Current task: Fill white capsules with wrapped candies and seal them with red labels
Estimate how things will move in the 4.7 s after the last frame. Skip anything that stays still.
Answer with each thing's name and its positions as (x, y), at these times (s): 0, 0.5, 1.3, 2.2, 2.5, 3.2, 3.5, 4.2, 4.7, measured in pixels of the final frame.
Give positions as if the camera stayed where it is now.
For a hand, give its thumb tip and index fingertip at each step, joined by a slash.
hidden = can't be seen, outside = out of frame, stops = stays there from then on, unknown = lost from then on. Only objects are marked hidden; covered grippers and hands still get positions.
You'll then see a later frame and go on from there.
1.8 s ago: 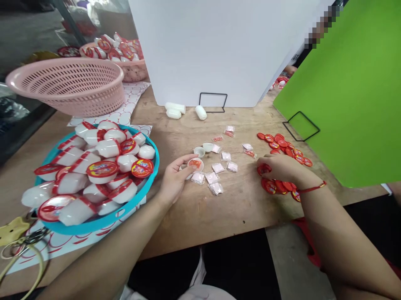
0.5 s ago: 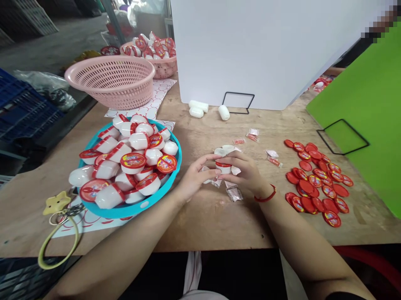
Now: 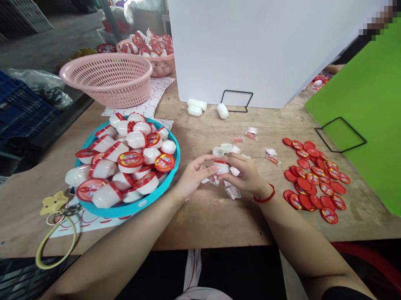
white capsule cup: (222, 168) (222, 172) (223, 176) (224, 159) (168, 166) (152, 167) stops
red labelled lid: (221, 162) (221, 165) (223, 168) (221, 151) (149, 167) hidden hidden hidden hidden
white capsule cup: (218, 151) (218, 151) (218, 151) hidden hidden (209, 157) (209, 156) (212, 160) (214, 163)
red wrapped candy: (238, 140) (238, 140) (238, 140) (238, 140) (238, 140) hidden hidden hidden (251, 150)
pale pink candy packet: (252, 130) (252, 130) (252, 130) (252, 130) (252, 130) (252, 130) (252, 130) (249, 132) (251, 146)
left hand: (221, 167)/(221, 159) (220, 169)/(223, 160) (219, 171)/(225, 160) (208, 156)/(206, 154) (202, 147)/(197, 135) (209, 156)/(208, 149) (211, 166)/(208, 149) (212, 170)/(211, 151) (218, 172)/(216, 155)
right hand: (217, 178)/(215, 161) (222, 183)/(215, 169) (227, 185)/(220, 177) (218, 167)/(222, 147) (166, 176)/(156, 152) (196, 140)/(194, 126) (249, 137)/(248, 132) (249, 136)/(249, 138) (248, 147)/(255, 143)

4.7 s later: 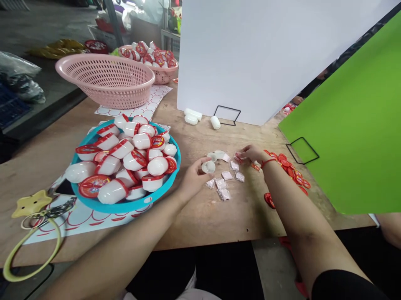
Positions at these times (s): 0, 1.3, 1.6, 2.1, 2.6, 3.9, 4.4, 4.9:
white capsule cup: (209, 167) (210, 174) (214, 174) (214, 176) (210, 171) stops
red labelled lid: hidden (272, 178) (273, 178) (276, 173) (225, 161) (207, 167) (212, 166) (211, 162)
red wrapped candy: (239, 158) (213, 171) (217, 171) (212, 168) (208, 165) hidden hidden hidden
pale pink candy packet: (239, 155) (208, 165) (211, 167) hidden hidden hidden hidden hidden
left hand: (214, 174)/(212, 160) (224, 179)/(219, 171) (222, 176)/(223, 171) (221, 171)/(221, 169) (213, 165)/(210, 160) (211, 173)/(208, 161) (215, 175)/(211, 162) (212, 168)/(208, 160)
right hand: (237, 156)/(242, 152) (268, 182)/(267, 180) (268, 185)/(267, 179) (268, 175)/(270, 171) (223, 166)/(227, 156) (206, 178)/(203, 166) (209, 169)/(208, 164) (209, 173)/(207, 161)

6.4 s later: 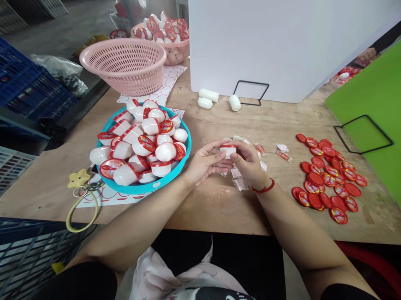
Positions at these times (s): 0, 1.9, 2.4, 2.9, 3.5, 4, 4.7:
white capsule cup: (228, 152) (187, 133) (184, 135) (179, 136) stops
red labelled lid: (228, 146) (179, 131) (175, 136) (171, 135) stops
white capsule cup: (226, 142) (226, 142) (226, 142) (226, 142) (226, 142) (224, 151) (229, 155)
red wrapped candy: (284, 156) (284, 156) (284, 156) (284, 156) hidden hidden (271, 148)
left hand: (228, 152)/(229, 141) (218, 145)/(217, 148) unknown
right hand: (230, 155)/(225, 147) (177, 139)/(181, 122) (177, 138)/(173, 128) (198, 122)/(193, 113) (258, 148)/(259, 141) (286, 156)/(282, 155) (278, 157)/(278, 157)

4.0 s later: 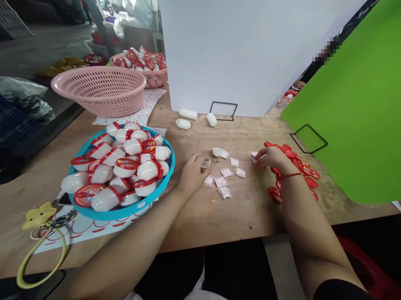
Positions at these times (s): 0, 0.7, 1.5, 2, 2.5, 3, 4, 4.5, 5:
white capsule cup: (206, 163) (209, 167) (209, 168) (211, 174) (208, 172) (201, 168) (212, 168) (212, 170) (209, 171)
red labelled lid: hidden hidden hidden (281, 186) (247, 176) (204, 163) (212, 163) (210, 163) (209, 165)
red wrapped candy: hidden (246, 156) (212, 167) (215, 174) (209, 174) hidden hidden hidden hidden
pale pink candy packet: (254, 155) (253, 157) (212, 165) (216, 170) (210, 169) hidden hidden hidden hidden
left hand: (206, 167)/(210, 163) (210, 170)/(215, 161) (219, 177)/(217, 162) (214, 173)/(209, 171) (210, 174)/(205, 171) (203, 168)/(203, 167) (211, 166)/(210, 157) (209, 167)/(207, 162) (210, 167)/(206, 164)
right hand: (259, 161)/(256, 161) (253, 163)/(253, 163) (215, 168)/(214, 169) (275, 197)/(267, 183) (245, 184)/(245, 171) (203, 170)/(201, 156) (209, 178)/(208, 162) (209, 178)/(207, 164) (208, 178)/(206, 170)

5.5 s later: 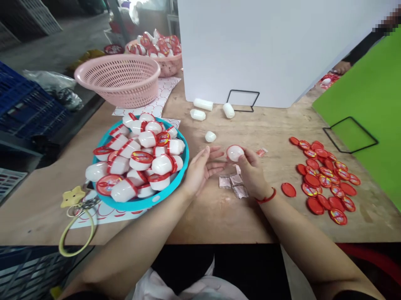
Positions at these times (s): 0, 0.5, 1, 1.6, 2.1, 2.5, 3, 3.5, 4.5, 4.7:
white capsule cup: (235, 153) (161, 135) (146, 143) stops
red labelled lid: (234, 151) (153, 138) hidden hidden hidden hidden hidden hidden hidden hidden
white capsule cup: (211, 137) hidden hidden (201, 139) (221, 131) (221, 131) (214, 127) (213, 148) (216, 154) (219, 158)
red wrapped candy: (261, 152) (261, 152) (261, 152) (261, 152) (251, 149) (243, 146) (217, 126) (224, 147) hidden hidden
pale pink candy packet: (241, 149) (241, 149) (241, 149) (241, 149) (241, 149) (239, 147) (212, 131) (219, 152) (216, 151) (218, 155)
right hand: (238, 154)/(233, 148) (157, 138)/(157, 126) (163, 133)/(159, 124) (257, 147)/(258, 142) (252, 146)/(251, 140) (242, 149)/(240, 150) (216, 125)/(215, 126) (222, 145)/(221, 146) (226, 156)/(220, 151) (222, 166)/(216, 154)

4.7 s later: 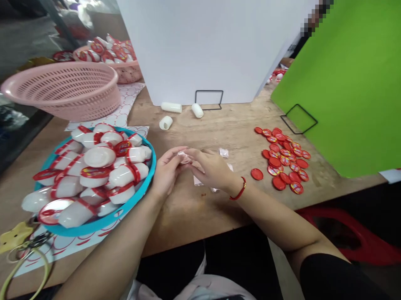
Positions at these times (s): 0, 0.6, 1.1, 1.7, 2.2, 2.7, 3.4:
white capsule cup: (184, 158) (194, 166) (186, 162) (195, 161) (198, 163) (194, 167) (194, 164)
red labelled lid: (257, 174) (255, 173) (187, 157) (195, 156) (198, 157) (194, 162) (192, 158)
pale pink candy packet: (184, 156) (195, 163) hidden hidden hidden hidden hidden
left hand: (186, 155)/(186, 149) (198, 162)/(195, 159) (187, 158)/(183, 151) (192, 161)/(191, 147) (193, 159)/(196, 157) (199, 167)/(197, 161) (193, 161)/(186, 160)
right hand: (190, 166)/(181, 155) (254, 178)/(249, 169) (188, 165)/(183, 151) (192, 165)/(190, 153) (194, 170)/(200, 166) (190, 171)/(203, 172) (188, 173)/(189, 160)

